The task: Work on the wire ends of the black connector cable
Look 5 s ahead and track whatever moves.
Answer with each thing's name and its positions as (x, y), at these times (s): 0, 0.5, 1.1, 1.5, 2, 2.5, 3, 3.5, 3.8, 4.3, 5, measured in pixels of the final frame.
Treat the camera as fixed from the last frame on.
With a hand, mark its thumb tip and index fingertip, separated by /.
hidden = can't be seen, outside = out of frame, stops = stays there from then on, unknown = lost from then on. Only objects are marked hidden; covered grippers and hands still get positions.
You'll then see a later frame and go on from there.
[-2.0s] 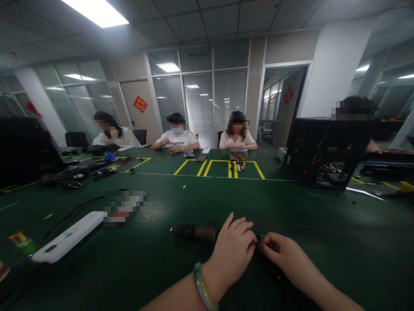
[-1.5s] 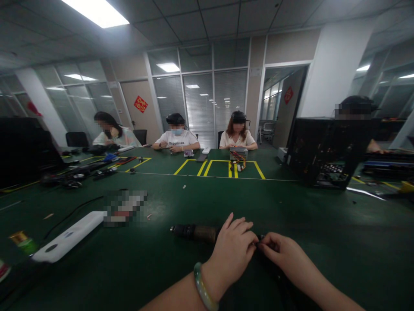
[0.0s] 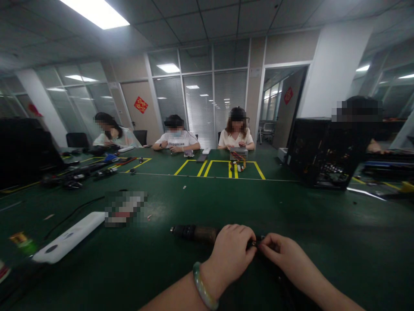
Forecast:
left hand: (255, 248)/(255, 243) (255, 247)/(255, 244) (255, 247)/(254, 243) (255, 246)/(256, 243) (255, 247)/(254, 243) (254, 246)/(254, 243) (254, 245)/(254, 243) (255, 245)/(254, 245) (256, 247)/(256, 240) (148, 201)/(141, 198) (256, 249)/(254, 241)

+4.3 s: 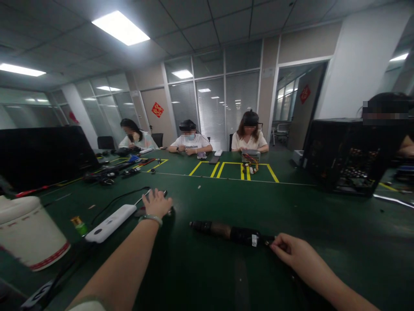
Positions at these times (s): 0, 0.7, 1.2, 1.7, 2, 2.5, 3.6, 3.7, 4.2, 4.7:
left hand: (169, 197)/(163, 195) (268, 247)/(267, 240) stops

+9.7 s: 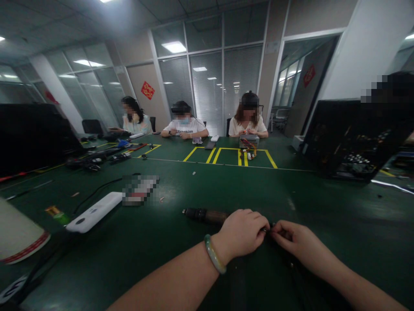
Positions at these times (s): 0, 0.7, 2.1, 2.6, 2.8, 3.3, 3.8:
left hand: (267, 234)/(268, 229) (269, 235)/(267, 229) (269, 236)/(267, 229) (267, 234)/(266, 229) (266, 234)/(267, 228) (266, 234)/(266, 231) (265, 236)/(277, 220)
right hand: (273, 234)/(274, 240) (273, 234)/(274, 241) (273, 233)/(274, 240) (273, 234)/(273, 240) (273, 234)/(273, 239) (269, 229)/(273, 237) (271, 228)/(268, 222)

